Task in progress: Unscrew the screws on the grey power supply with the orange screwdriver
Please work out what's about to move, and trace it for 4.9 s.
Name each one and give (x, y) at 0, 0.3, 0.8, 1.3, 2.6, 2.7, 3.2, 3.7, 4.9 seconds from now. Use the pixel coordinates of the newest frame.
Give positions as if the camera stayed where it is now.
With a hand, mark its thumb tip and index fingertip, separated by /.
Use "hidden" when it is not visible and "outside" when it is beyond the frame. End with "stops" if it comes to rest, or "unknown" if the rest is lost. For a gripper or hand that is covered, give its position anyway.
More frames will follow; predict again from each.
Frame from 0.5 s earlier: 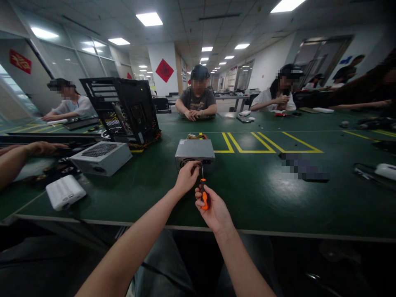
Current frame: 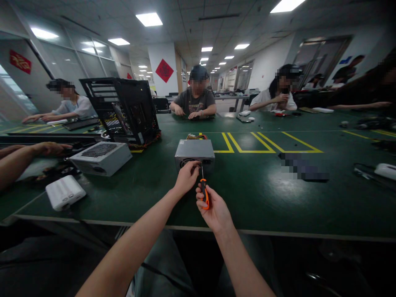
orange and black screwdriver: (204, 190) (206, 190) (217, 198) (217, 198) (208, 202) stops
left hand: (197, 168)/(201, 163) (197, 168)/(201, 162) (201, 177)/(201, 177) (203, 181)/(205, 180) (200, 167)/(200, 161) (200, 167)/(200, 161) (199, 167)/(200, 160) (199, 167)/(199, 164) (200, 166)/(202, 168)
right hand: (206, 186)/(201, 184) (207, 187)/(203, 184) (217, 198)/(213, 194) (217, 197)/(213, 194) (209, 199)/(205, 199) stops

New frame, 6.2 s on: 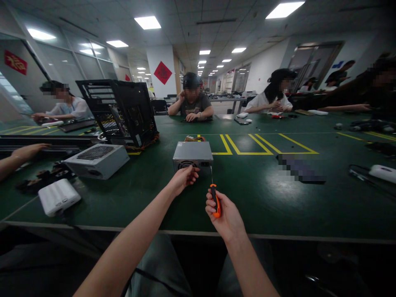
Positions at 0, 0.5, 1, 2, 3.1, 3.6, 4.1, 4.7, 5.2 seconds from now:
orange and black screwdriver: (214, 194) (214, 194) (213, 194) (205, 201) (209, 196) (209, 195) (210, 195) (212, 187) (213, 189)
left hand: (194, 165)/(199, 170) (195, 167)/(199, 171) (196, 168)/(197, 172) (199, 172)/(199, 177) (199, 172)/(200, 177) (199, 173)/(199, 177) (197, 171)/(198, 177) (193, 166)/(198, 167) (197, 167)/(194, 171)
right hand: (214, 192)/(213, 190) (214, 191)/(212, 189) (214, 191)/(211, 189) (203, 202)/(201, 199) (210, 205)/(208, 193) (210, 206)/(205, 192) (211, 204)/(206, 192) (213, 198)/(210, 185) (215, 199)/(212, 187)

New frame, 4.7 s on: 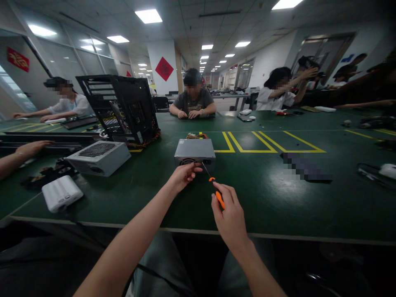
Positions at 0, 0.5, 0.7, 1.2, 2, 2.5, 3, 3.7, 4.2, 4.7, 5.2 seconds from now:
orange and black screwdriver: (215, 186) (216, 188) (214, 185) (215, 192) (219, 198) (216, 197) (215, 197) (216, 197) stops
left hand: (195, 163)/(201, 165) (199, 165)/(197, 169) (197, 161)/(195, 168) (195, 172)/(198, 170) (198, 170)/(200, 170) stops
right hand: (216, 196)/(213, 184) (217, 198)/(215, 186) (215, 195)/(212, 183) (218, 200)/(214, 190) (222, 208)/(217, 196) (218, 209)/(214, 196) (218, 208)/(213, 195) (217, 208)/(214, 195) (221, 204)/(218, 192) stops

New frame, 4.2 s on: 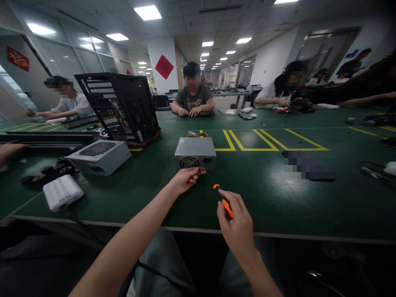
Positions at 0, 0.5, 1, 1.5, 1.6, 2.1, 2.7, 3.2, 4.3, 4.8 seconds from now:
orange and black screwdriver: (220, 193) (217, 193) (219, 195) (225, 194) (227, 193) (226, 189) (224, 186) (224, 186) stops
right hand: (222, 203)/(219, 191) (220, 204)/(216, 191) (221, 206)/(218, 194) (228, 203)/(225, 193) (228, 202)/(226, 191) (225, 197)/(225, 186) (224, 195)/(223, 183) (224, 194)/(222, 182) (227, 193)/(226, 182) (228, 194)/(227, 183)

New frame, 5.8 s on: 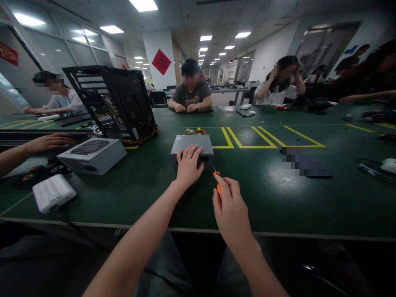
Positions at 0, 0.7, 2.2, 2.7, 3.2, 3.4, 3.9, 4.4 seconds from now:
left hand: (202, 162)/(203, 149) (200, 161)/(203, 149) (202, 162)/(205, 160) (198, 161)/(201, 158) (197, 161)/(200, 156) (199, 162)/(199, 151) stops
right hand: (218, 190)/(215, 175) (223, 185)/(223, 175) (215, 199)/(212, 185) (213, 201)/(208, 189) (213, 201)/(209, 186) (213, 201)/(212, 187) (210, 202)/(208, 187) (211, 202)/(207, 188)

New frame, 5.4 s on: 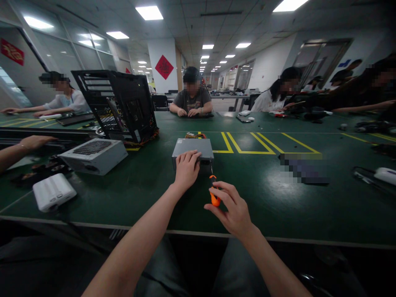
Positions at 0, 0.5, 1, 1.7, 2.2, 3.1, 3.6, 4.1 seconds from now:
orange and black screwdriver: (213, 183) (213, 183) (213, 185) (216, 190) (215, 191) (215, 189) (214, 187) (219, 183)
right hand: (207, 206)/(209, 191) (210, 202)/(208, 190) (212, 199)/(210, 191) (212, 184)/(213, 187) (214, 184)/(212, 185) (214, 185)/(210, 186) (213, 184)/(210, 186) (217, 176)/(214, 181)

